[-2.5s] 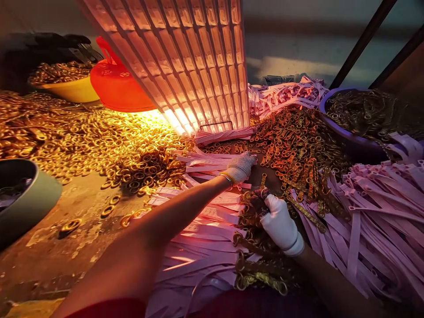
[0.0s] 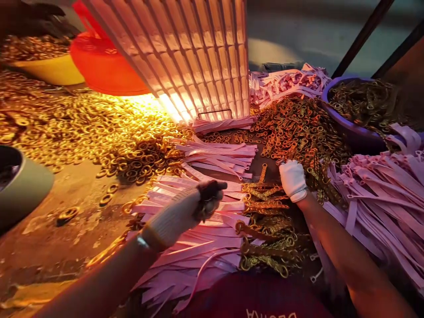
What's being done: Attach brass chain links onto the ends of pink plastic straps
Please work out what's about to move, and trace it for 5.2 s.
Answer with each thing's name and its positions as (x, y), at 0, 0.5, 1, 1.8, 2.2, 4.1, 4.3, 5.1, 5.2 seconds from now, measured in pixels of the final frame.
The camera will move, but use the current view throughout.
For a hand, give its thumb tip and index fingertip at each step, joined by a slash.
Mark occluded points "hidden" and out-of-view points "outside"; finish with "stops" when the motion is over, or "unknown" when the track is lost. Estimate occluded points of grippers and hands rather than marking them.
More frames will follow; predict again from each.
handful of brass rings: (207, 209) (219, 213) hidden hidden hidden hidden hidden (206, 201) (201, 215)
brass chain link: hidden (254, 189) (249, 193) (267, 182) (264, 183) (240, 194) (241, 193) hidden hidden
pink plastic strap: hidden hidden hidden (218, 150) (212, 152) (208, 181) (210, 180) hidden hidden
left hand: (216, 185)/(223, 187) (232, 199)/(240, 186) (245, 197)/(244, 190) (252, 155)/(255, 155) (243, 160)/(245, 161) (232, 203)/(235, 207) (235, 202)/(238, 206) (213, 175)/(228, 186) (219, 191)/(230, 188)
right hand: (288, 163)/(284, 169) (260, 196)/(251, 184) (255, 203)/(242, 187) (261, 195)/(257, 196) (265, 200)/(257, 199) (244, 204)/(245, 203) (244, 204)/(246, 205) (296, 192)/(292, 197) (302, 195)/(299, 195)

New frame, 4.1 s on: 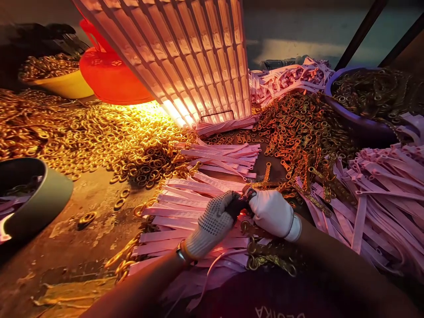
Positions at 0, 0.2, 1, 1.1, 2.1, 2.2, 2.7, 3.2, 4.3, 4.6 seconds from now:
handful of brass rings: hidden hidden (212, 202) (209, 215) hidden hidden hidden hidden hidden hidden
brass chain link: hidden hidden hidden hidden (253, 195) (253, 195) (252, 197) (273, 180) (248, 188) (245, 192)
pink plastic strap: hidden hidden hidden hidden hidden hidden hidden (214, 157) (218, 177) (220, 177)
left hand: (238, 203)/(241, 207) (241, 202)/(244, 206) (218, 176)/(233, 186) (224, 192)/(235, 188) (244, 198)/(242, 202) (244, 200)/(242, 200) (250, 196)/(247, 189) (249, 169)/(249, 169) (239, 193)/(238, 204) (242, 196)/(238, 208)
right hand: (250, 203)/(251, 202) (250, 204)/(252, 205) (303, 190)/(299, 195) (309, 193)/(306, 192) (262, 206)/(255, 200) (264, 208)/(258, 205) (253, 211)/(254, 211) (275, 198)/(267, 193) (261, 202)/(254, 200) (252, 202)/(251, 203)

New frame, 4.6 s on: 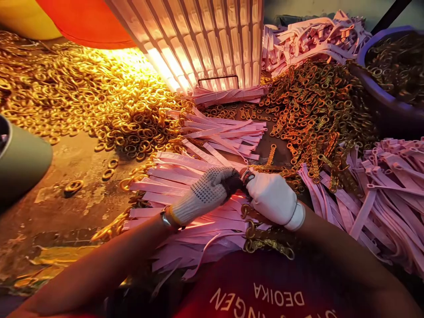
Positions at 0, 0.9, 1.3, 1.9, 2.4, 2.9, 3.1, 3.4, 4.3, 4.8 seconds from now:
brass chain link: hidden (335, 150) (274, 175) (246, 178) (247, 183) (249, 183) (250, 174) (256, 172) (257, 164) (237, 175)
pink plastic strap: hidden hidden hidden hidden hidden hidden hidden hidden (194, 145) (198, 155)
right hand: (252, 187)/(250, 187) (334, 167)/(330, 166) (277, 182)/(271, 171) unknown

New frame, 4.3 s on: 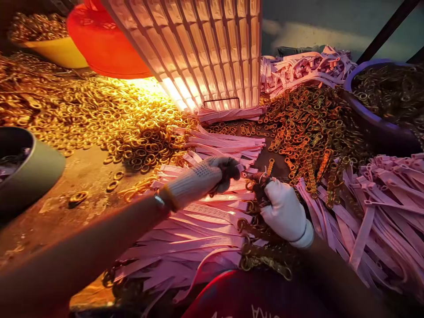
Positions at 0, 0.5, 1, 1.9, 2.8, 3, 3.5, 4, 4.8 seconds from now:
handful of brass rings: hidden hidden hidden hidden hidden hidden hidden (214, 195) (221, 215)
brass chain link: (255, 178) (236, 189) (235, 191) (237, 192) (257, 186) (253, 185) (249, 195) hidden hidden
brass chain link: hidden hidden hidden hidden hidden hidden hidden (321, 160) (262, 185)
pink plastic strap: (197, 160) (201, 169) (204, 169) (202, 170) (191, 177) (192, 178) (197, 175) (193, 172) (193, 172)
left hand: (240, 169)/(237, 173) (227, 188)/(219, 201) (224, 194)/(224, 202) (231, 196)/(231, 202) (247, 195)/(248, 201) (246, 191)/(241, 203) (241, 196)/(242, 204) (225, 190)/(236, 187) (238, 193)/(240, 198)
right hand: (265, 199)/(256, 192) (247, 198)/(247, 205) (245, 202)/(244, 206) (245, 202)/(245, 203) (276, 202)/(266, 198) (269, 197)/(262, 195) (257, 205)/(255, 206) (318, 175)/(314, 175) (269, 191)/(261, 183)

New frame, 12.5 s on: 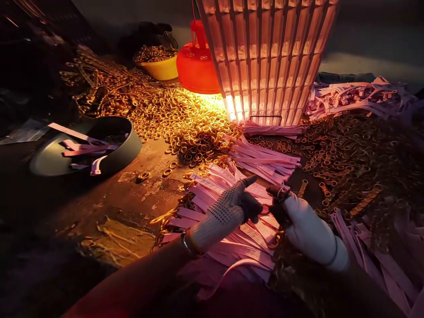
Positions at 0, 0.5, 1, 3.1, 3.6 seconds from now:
brass chain link: (273, 195) (280, 196) (264, 209) hidden hidden
left hand: (254, 213)/(257, 179) (275, 180)/(280, 178) (302, 169)/(300, 166) unknown
right hand: (277, 211)/(266, 195) (282, 212)/(281, 217) (273, 226)/(270, 219) unknown

